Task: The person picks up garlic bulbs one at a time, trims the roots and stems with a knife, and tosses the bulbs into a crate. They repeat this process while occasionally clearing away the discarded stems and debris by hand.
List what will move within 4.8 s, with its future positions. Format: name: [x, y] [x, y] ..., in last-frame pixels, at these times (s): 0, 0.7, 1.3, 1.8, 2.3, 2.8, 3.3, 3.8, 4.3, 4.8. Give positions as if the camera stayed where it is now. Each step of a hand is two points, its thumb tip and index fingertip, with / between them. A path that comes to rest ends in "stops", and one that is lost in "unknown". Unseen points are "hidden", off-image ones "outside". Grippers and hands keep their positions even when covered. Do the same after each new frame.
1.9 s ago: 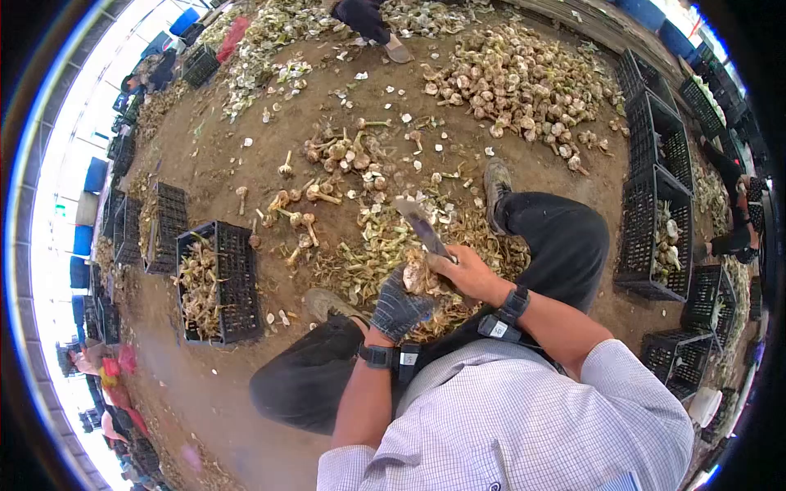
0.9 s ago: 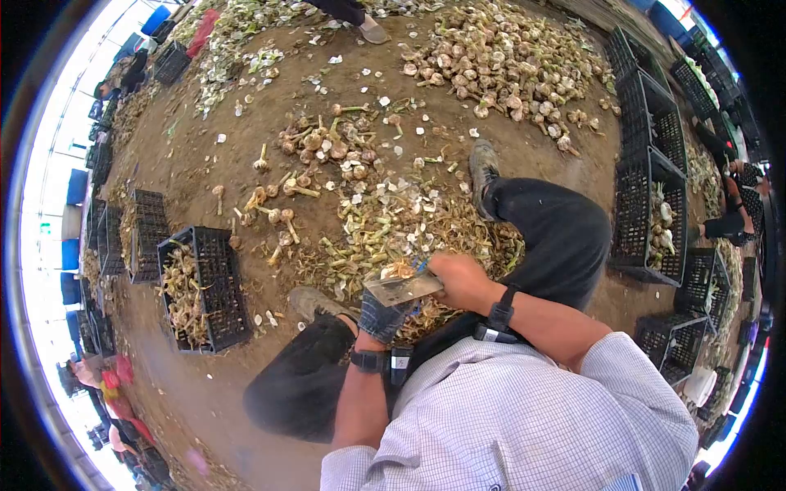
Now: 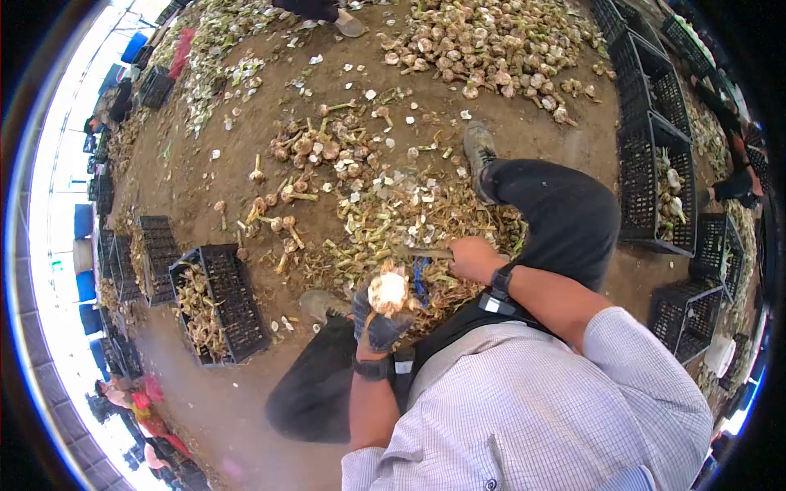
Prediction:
broad-bladed knife: [427, 253] [512, 94] [416, 199] [399, 209] [398, 245] [420, 285] [427, 230] [393, 300] [399, 278] [405, 218]
garlic bulb: [389, 292] [475, 96] hidden hidden hidden hidden hidden hidden hidden hidden
garlic bulb: [290, 245] [290, 245] [290, 245] [308, 250] [364, 243] [410, 260] [395, 274] [391, 274] [388, 317] [403, 279]
left hand: [406, 299]/[397, 277] [392, 245]/[386, 234] [296, 260]/[279, 256] [313, 249]/[312, 247] [395, 263]/[392, 244] [426, 291]/[422, 271] [421, 290]/[403, 261] [403, 288]/[403, 267] [372, 298]/[389, 286] [418, 287]/[409, 266]
right hand: [452, 266]/[457, 258] [480, 115]/[475, 123] [416, 229]/[426, 224] [406, 237]/[422, 231] [427, 258]/[433, 243] [454, 292]/[459, 273] [436, 258]/[449, 260] [414, 295]/[420, 280] [427, 286]/[429, 276] [408, 264]/[414, 251]

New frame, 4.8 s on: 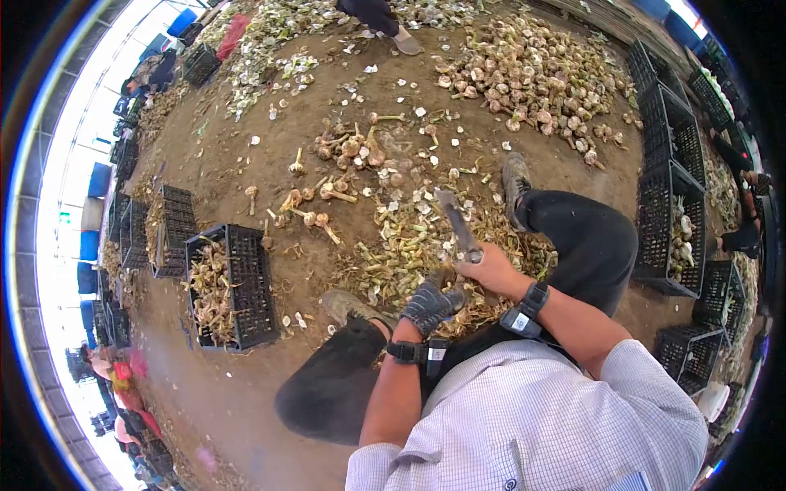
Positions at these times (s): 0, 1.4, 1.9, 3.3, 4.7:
broad-bladed knife: [458, 225] [459, 197] [443, 253] [443, 305] [532, 145]
garlic bulb: [322, 220] [361, 217] [439, 232] [434, 285] hidden
left hand: [461, 292]/[453, 272] [365, 228]/[363, 224] [453, 262]/[442, 237] [459, 307]/[457, 285] [337, 237]/[321, 231]
right hand: [456, 267]/[460, 258] [460, 211]/[476, 213] [476, 265]/[483, 246] [463, 304]/[470, 287] [511, 175]/[516, 178]

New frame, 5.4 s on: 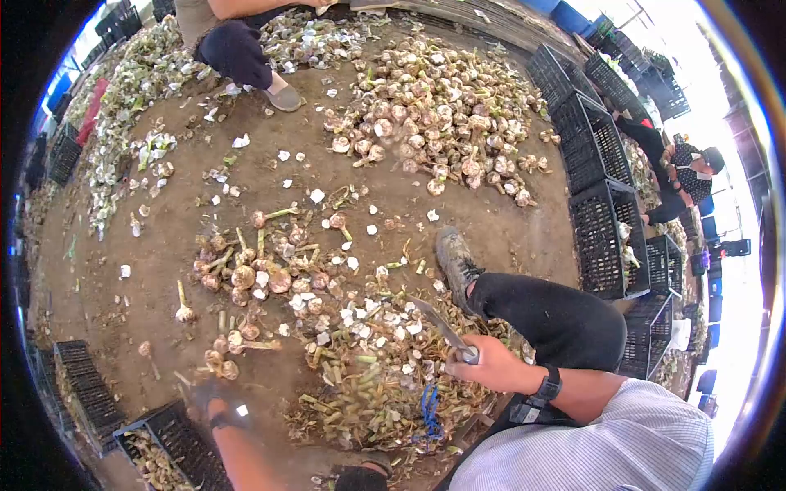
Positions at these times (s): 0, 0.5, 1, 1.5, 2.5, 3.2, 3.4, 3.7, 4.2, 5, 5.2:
broad-bladed knife: [442, 328] [473, 345] [522, 447] [503, 473] [466, 420] [489, 482] [477, 412] [500, 415] [478, 490] [458, 419] [567, 273]
garlic bulb: [214, 361] [394, 405] [486, 466] [471, 443] [454, 480] [461, 459] [470, 478] [484, 458] [440, 453] [464, 436] [495, 348]
left hand: [216, 378]/[208, 383] [391, 445]/[377, 418] [516, 470]/[495, 456] [491, 461]/[476, 451] [471, 488]/[462, 478] [479, 472]/[462, 459] [483, 477]/[478, 464] [507, 462]/[486, 445] [463, 455]/[456, 444] [477, 445]/[463, 430] [439, 420]/[418, 404]
right hand: [451, 370]/[456, 361] [479, 396]/[471, 384] [523, 467]/[516, 447] [530, 460]/[534, 446] [495, 421]/[498, 409] [516, 465]/[516, 451] [499, 419]/[504, 405] [509, 458]/[490, 436] [501, 473]/[505, 464] [480, 450]/[472, 429] [530, 345]/[528, 336]

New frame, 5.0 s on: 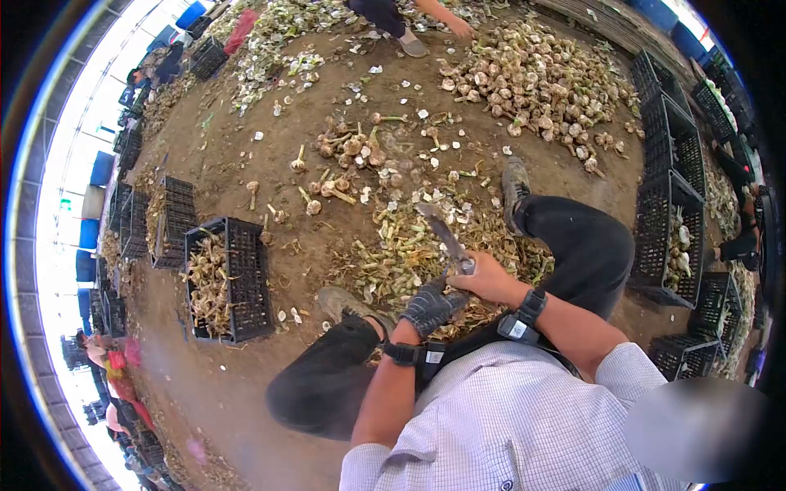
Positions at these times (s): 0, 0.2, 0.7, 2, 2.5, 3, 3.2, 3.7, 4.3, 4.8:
broad-bladed knife: [446, 237] [549, 146] [516, 165] [431, 244] [455, 276] [466, 256] [474, 235] [465, 288] [468, 273] [474, 210]
garlic bulb: [452, 282] [492, 196] hidden hidden hidden hidden hidden hidden hidden hidden
garlic bulb: [328, 188] [328, 188] [328, 188] [427, 222] [447, 255] [456, 305] [450, 275] [448, 298] [438, 325] [458, 279]
left hand: [458, 294]/[455, 285] [441, 267]/[434, 257] [364, 224]/[341, 226] [433, 250]/[430, 229] [459, 287]/[454, 267] [463, 305]/[458, 279] [460, 301]/[451, 273] [460, 301]/[456, 278] [442, 306]/[452, 293] [457, 295]/[443, 275]
right hand: [453, 277]/[457, 266] [516, 196]/[519, 194] [499, 198]/[500, 199] [460, 259]/[472, 246] [483, 294]/[494, 276] [484, 277]/[490, 272] [483, 264]/[485, 268] [472, 298]/[484, 280] [487, 285]/[494, 279] [477, 244]/[482, 239]

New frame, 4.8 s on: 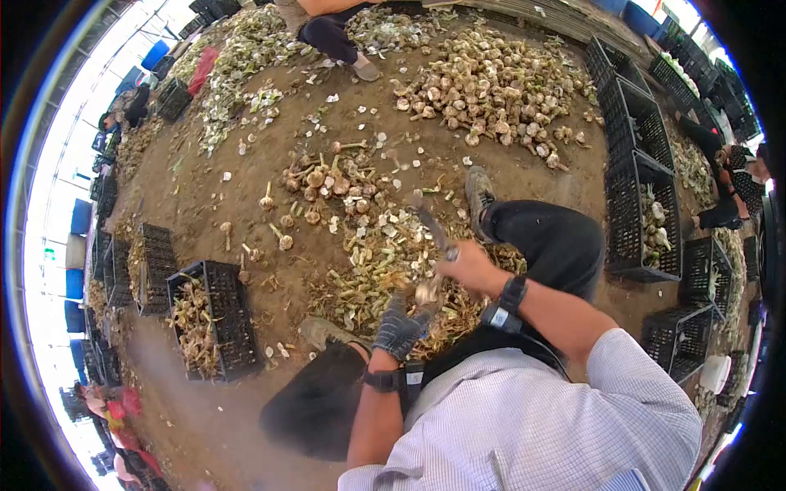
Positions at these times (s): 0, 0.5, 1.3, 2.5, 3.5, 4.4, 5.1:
broad-bladed knife: [432, 226] [485, 118] [339, 227] [369, 195] [407, 202] [354, 233] [401, 310]
garlic bulb: hidden hidden hidden [356, 238] hidden [350, 266] [389, 286]
left hand: [429, 311]/[413, 293] [357, 311]/[345, 291] [343, 289]/[339, 281] [354, 301]/[338, 290] [372, 310]/[360, 300] [375, 290]/[336, 269] [410, 319]/[403, 300]
right hand: [439, 259]/[445, 253] [476, 146]/[485, 153] [359, 213]/[353, 211] [362, 231]/[363, 229] [409, 220]/[419, 213] [363, 258]/[379, 259] [431, 314]/[434, 299]

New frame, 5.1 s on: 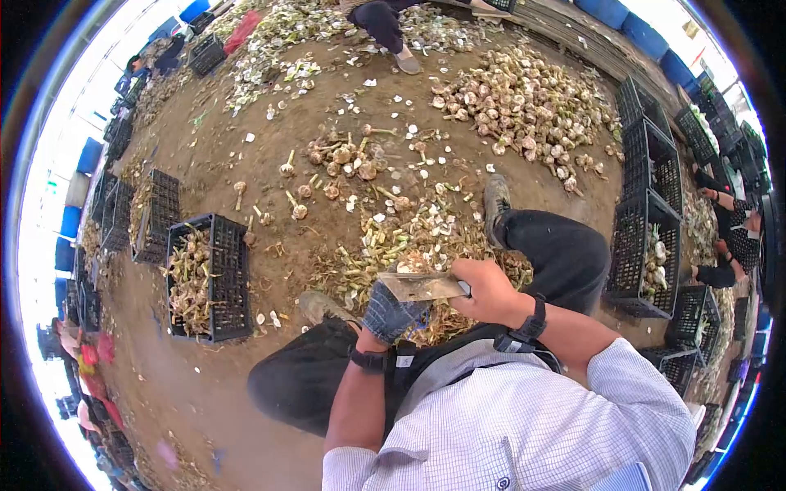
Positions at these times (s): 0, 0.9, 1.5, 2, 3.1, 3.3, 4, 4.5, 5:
broad-bladed knife: [424, 287] [417, 304] [441, 243] [417, 279] [432, 236] [521, 156] [398, 164] stops
garlic bulb: [414, 264] [410, 282] [401, 283] [418, 303] [440, 292] [483, 186] hidden hidden hidden
left hand: [429, 299]/[424, 280] [429, 318]/[418, 293] [422, 301]/[413, 279] [429, 309]/[426, 286] [438, 300]/[425, 278] [410, 300]/[405, 280] [397, 304]/[397, 294] [414, 294]/[402, 288] [408, 285]/[400, 276]
right hand: [452, 296]/[458, 282] [446, 308]/[450, 291] [444, 270]/[448, 270] [428, 302]/[435, 277] [440, 270]/[446, 262] [496, 191]/[503, 187] [416, 179]/[421, 173] [405, 171]/[408, 162] [402, 172]/[406, 164]

